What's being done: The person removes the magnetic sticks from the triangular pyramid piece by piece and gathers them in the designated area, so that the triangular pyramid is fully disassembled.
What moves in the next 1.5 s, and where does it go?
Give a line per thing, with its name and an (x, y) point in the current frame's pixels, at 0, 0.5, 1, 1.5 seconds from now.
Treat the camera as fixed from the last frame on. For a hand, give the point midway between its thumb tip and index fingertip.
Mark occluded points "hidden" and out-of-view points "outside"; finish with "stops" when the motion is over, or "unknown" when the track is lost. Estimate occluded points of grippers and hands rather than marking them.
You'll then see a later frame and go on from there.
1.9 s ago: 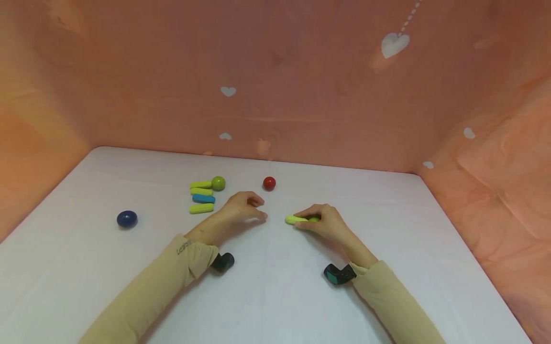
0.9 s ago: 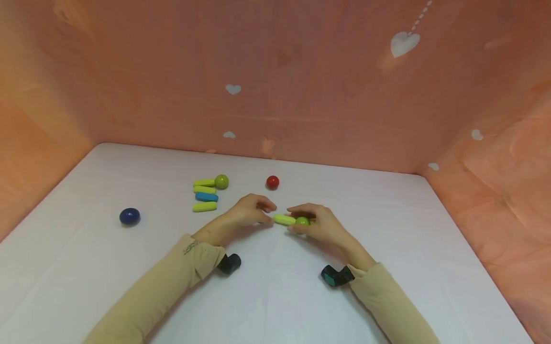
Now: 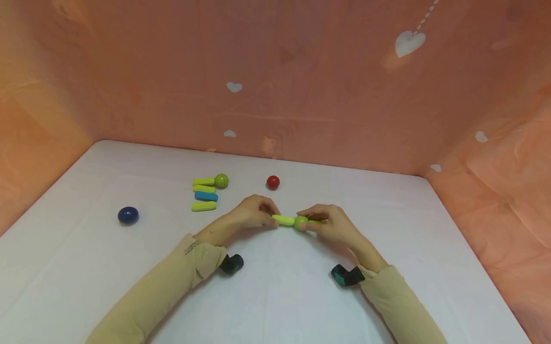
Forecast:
yellow-green magnetic stick: (283, 220) (283, 219) (278, 220) (251, 217)
left hand: (274, 220) (276, 219) (272, 220) (245, 217)

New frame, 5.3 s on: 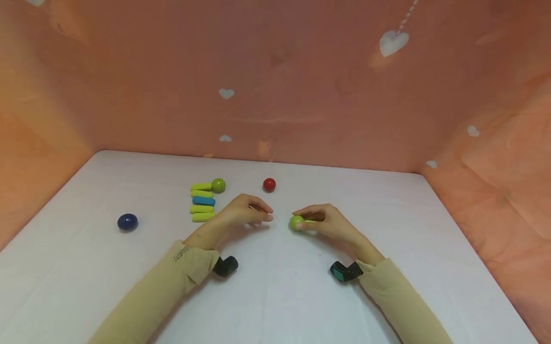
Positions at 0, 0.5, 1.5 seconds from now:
left hand: (268, 215) (281, 221) (295, 224)
right hand: (293, 220) (295, 219) (306, 225)

